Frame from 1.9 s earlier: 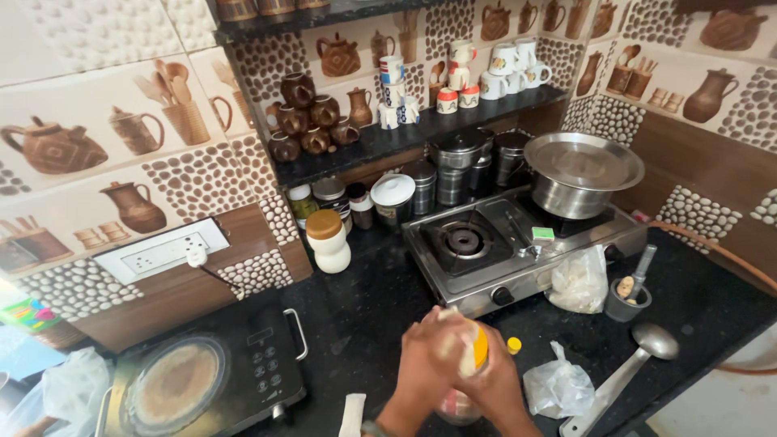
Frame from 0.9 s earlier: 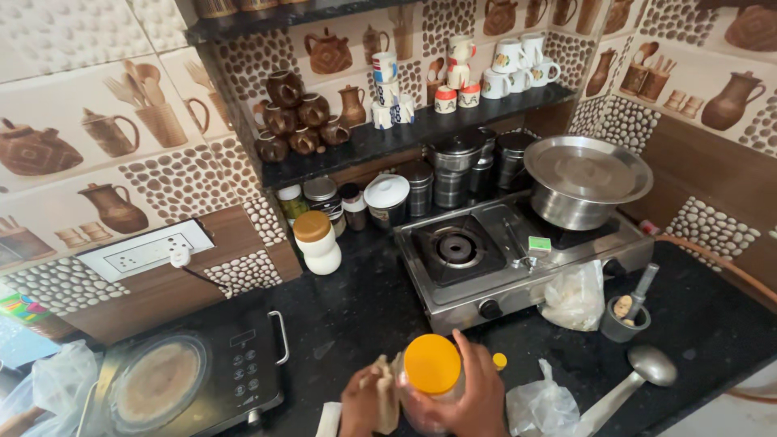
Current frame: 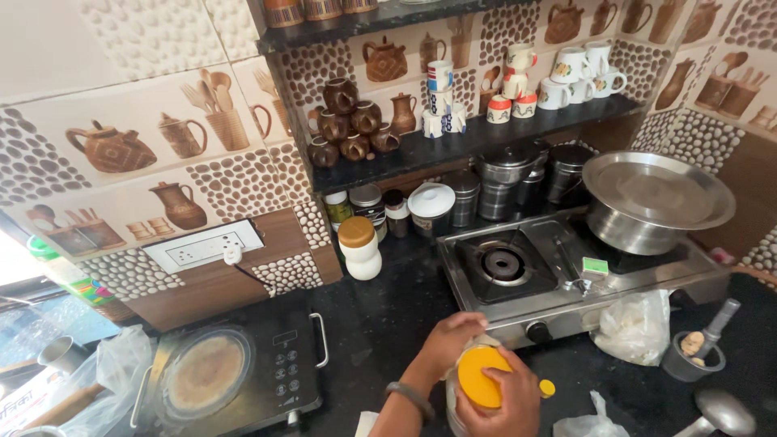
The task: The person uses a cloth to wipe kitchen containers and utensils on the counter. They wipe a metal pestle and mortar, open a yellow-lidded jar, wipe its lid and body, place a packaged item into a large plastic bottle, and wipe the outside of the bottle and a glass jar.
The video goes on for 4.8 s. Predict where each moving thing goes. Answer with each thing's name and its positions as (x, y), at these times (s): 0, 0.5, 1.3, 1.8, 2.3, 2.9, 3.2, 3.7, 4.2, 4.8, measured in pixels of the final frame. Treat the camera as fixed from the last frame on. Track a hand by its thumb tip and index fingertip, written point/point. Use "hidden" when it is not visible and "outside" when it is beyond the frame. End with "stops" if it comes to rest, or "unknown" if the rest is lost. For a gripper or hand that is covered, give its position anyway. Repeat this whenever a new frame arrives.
clear plastic jar: (471, 401) (482, 401) (485, 385) (497, 397) (508, 400) (537, 378) (553, 354) (522, 417) (481, 404) (469, 413)
yellow jar lid: (484, 375) (501, 379) (506, 339) (518, 374) (547, 358) (627, 322) (665, 321) (534, 364) (468, 361) (451, 390)
beige cloth: (477, 333) (456, 364) (476, 327) (471, 364) (467, 417) outside outside outside stops
red and white packet: hidden hidden hidden hidden hidden (581, 341) (617, 334) (540, 373) (478, 405) (464, 422)
filled white plastic pouch: hidden hidden hidden hidden hidden (514, 395) (533, 362) (518, 435) hidden hidden
left hand: (478, 324)/(484, 323) (468, 348)/(478, 355) (476, 319)/(480, 318) (490, 355)/(498, 361) (448, 385)/(453, 385) (461, 357)/(491, 350) (525, 404)/(541, 410) (529, 383)/(506, 326) (490, 364)/(457, 325) (460, 407)/(453, 345)
right hand: (460, 391)/(487, 369) (493, 407)/(511, 370) (485, 356)/(519, 338) (500, 400)/(529, 370) (523, 362)/(560, 352) (657, 347)/(617, 299) (682, 339)/(636, 295) (521, 377)/(564, 328) (445, 422)/(506, 367) outside/(498, 379)

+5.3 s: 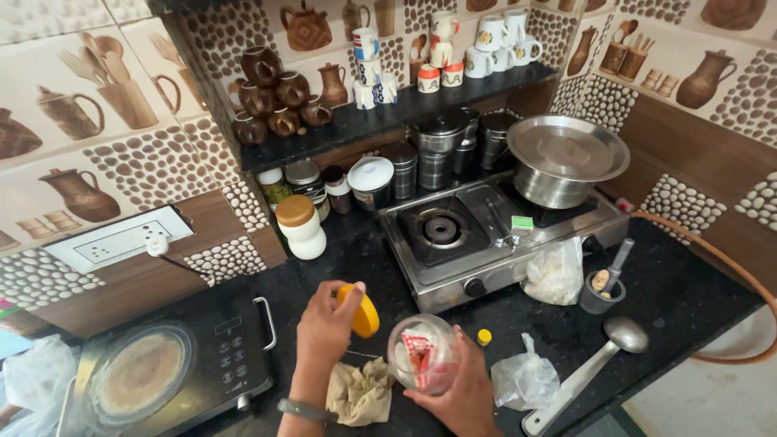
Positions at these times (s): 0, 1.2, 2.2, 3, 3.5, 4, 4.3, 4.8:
clear plastic jar: (425, 357) (426, 364) (429, 359) (415, 388) stops
yellow jar lid: (359, 311) (343, 340) stops
red and white packet: (424, 358) (424, 371) (426, 353) (396, 299) (407, 324) (383, 314) (354, 323) (301, 362)
left hand: (363, 295)/(350, 294) (407, 349)/(398, 352) (397, 328)/(397, 327) (336, 274)/(336, 268) (357, 267)/(355, 258) (346, 299)/(347, 271) (312, 312)/(322, 295) (259, 335)/(272, 328)
right hand: (409, 396)/(461, 331) (402, 403)/(451, 341) (411, 391)/(457, 327) (463, 354)/(480, 308) (464, 283)/(444, 278) (428, 312)/(415, 298) (395, 332)/(387, 321) (357, 333)/(338, 339)

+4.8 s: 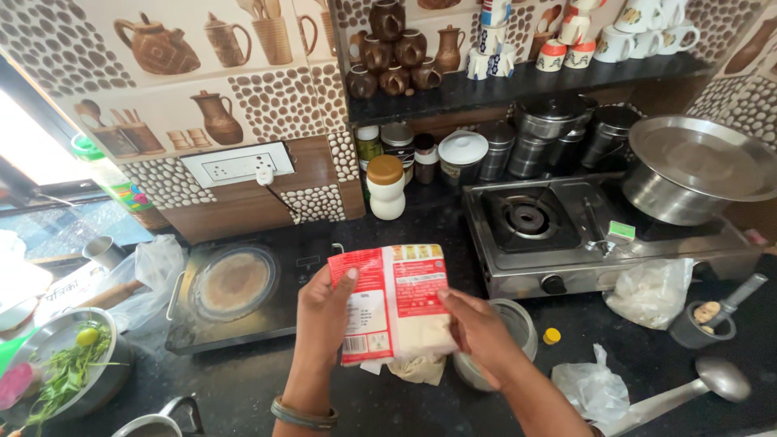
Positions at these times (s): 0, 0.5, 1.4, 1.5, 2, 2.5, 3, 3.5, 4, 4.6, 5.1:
clear plastic jar: (498, 344) (498, 344) (494, 336) (495, 338) (498, 334) (514, 344) (524, 343) (573, 359) (557, 320) (625, 310) (571, 315)
red and white packet: (392, 302) (334, 286) (358, 303) stops
filled white plastic pouch: (501, 340) (501, 340) hidden hidden hidden (538, 329) (564, 299) (503, 322) (554, 317) (524, 310) (572, 320)
left hand: (355, 269)/(365, 266) (331, 299)/(321, 287) (496, 367)/(494, 359) (493, 364)/(494, 352) (480, 366)/(481, 360) (533, 281)/(514, 229) (510, 226)/(490, 184) (499, 323)/(467, 263) (504, 314)/(517, 296) (490, 297)/(493, 288) (516, 342)/(536, 328)
right hand: (442, 293)/(419, 294) (464, 331)/(515, 272) (471, 374)/(506, 327) (470, 378)/(502, 329) (463, 380)/(494, 323) (487, 352)/(530, 303) (495, 342)/(542, 292) (498, 360)/(523, 303) (513, 337)/(549, 279) (526, 324)/(566, 275) (531, 328)/(559, 270)

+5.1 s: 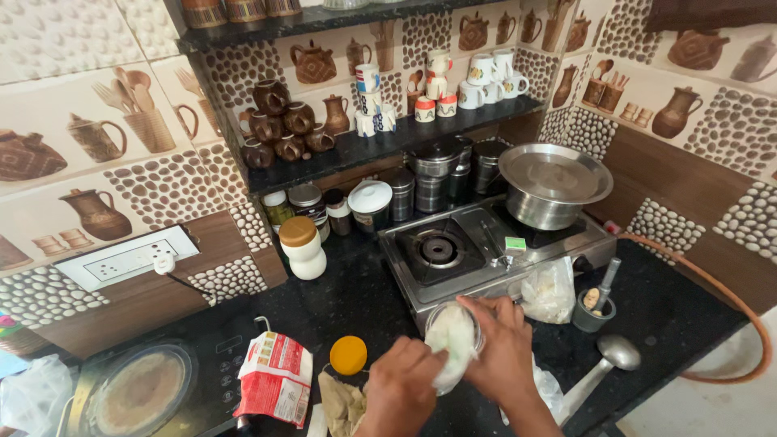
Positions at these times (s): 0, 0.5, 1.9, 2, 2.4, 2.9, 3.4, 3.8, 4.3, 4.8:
clear plastic jar: (467, 335) (467, 361) (478, 343) (468, 344) (483, 348) (512, 324) (509, 367) (492, 367) (467, 350) (467, 350)
beige cloth: (341, 403) (341, 403) (358, 396) (360, 398) (344, 356) (431, 346) (450, 371) (424, 347) (420, 383) (437, 384)
filled white plastic pouch: (450, 345) (439, 331) (378, 345) stops
left hand: (433, 373)/(445, 355) (419, 361)/(403, 343) (387, 419)/(382, 386) (384, 410)/(382, 383) (325, 355)/(312, 344) (488, 346)/(481, 306) (435, 309)/(444, 306) (421, 328)/(423, 313) (425, 324)/(437, 316) (378, 375)/(377, 371)
right hand: (449, 354)/(459, 295) (479, 338)/(486, 286) (525, 333)/(489, 323) (525, 344)/(489, 338) (559, 343)/(504, 351) (559, 331)/(531, 321) (541, 336)/(541, 320) (461, 378)/(531, 345) (435, 362)/(451, 317) (440, 343)/(452, 337)

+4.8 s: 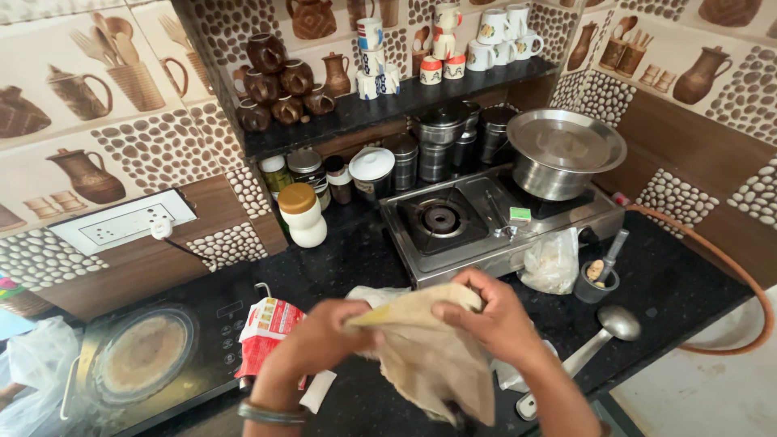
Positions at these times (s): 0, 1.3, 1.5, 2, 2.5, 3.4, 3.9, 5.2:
beige cloth: (435, 350) (457, 369) (451, 367) (461, 342) (458, 341) (420, 319) (384, 309) (364, 377)
left hand: (376, 340)/(375, 336) (439, 351)/(440, 322) (426, 356)/(415, 352) (368, 329)/(368, 305) (350, 313)/(351, 290) (352, 252)/(357, 255) (264, 245)/(268, 244) (297, 404)/(278, 405)
right hand: (439, 310)/(452, 304) (441, 336)/(436, 343) (468, 324)/(465, 328) (523, 282)/(520, 280) (537, 286)/(531, 289) (496, 270)/(495, 280) (468, 272)/(465, 262) (428, 417)/(456, 427)

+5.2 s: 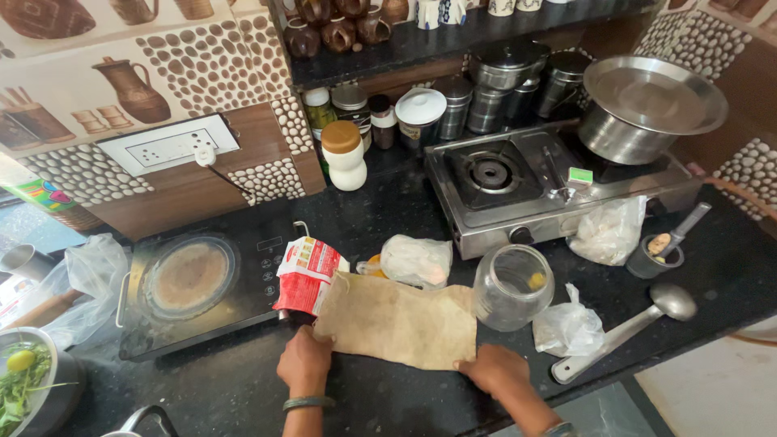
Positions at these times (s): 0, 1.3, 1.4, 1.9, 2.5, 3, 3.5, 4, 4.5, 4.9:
clear plastic jar: (512, 288) (493, 277) (515, 271) (549, 268) (546, 272) (593, 246) (592, 242) (552, 309) (547, 325) (523, 325)
beige cloth: (397, 322) (505, 283) (519, 280) (481, 279) (497, 232) (487, 285) (443, 253) (495, 272) (504, 307) (476, 314)
left hand: (331, 337)/(313, 335) (522, 297)/(523, 254) (512, 259)/(511, 219) (476, 242)/(478, 235) (480, 225)/(502, 232) (455, 255)/(493, 244) (429, 252)/(433, 233) (488, 257)/(495, 248) (498, 311)/(508, 312) (483, 325)/(488, 326)
right hand: (458, 367)/(484, 380) (567, 241)/(546, 268) (569, 245)/(549, 268) (537, 239)/(557, 271) (578, 212)/(593, 246) (666, 212)/(641, 249) (540, 260)/(567, 285) (494, 316)/(513, 297) (502, 308)/(510, 270) (506, 307)/(499, 279)

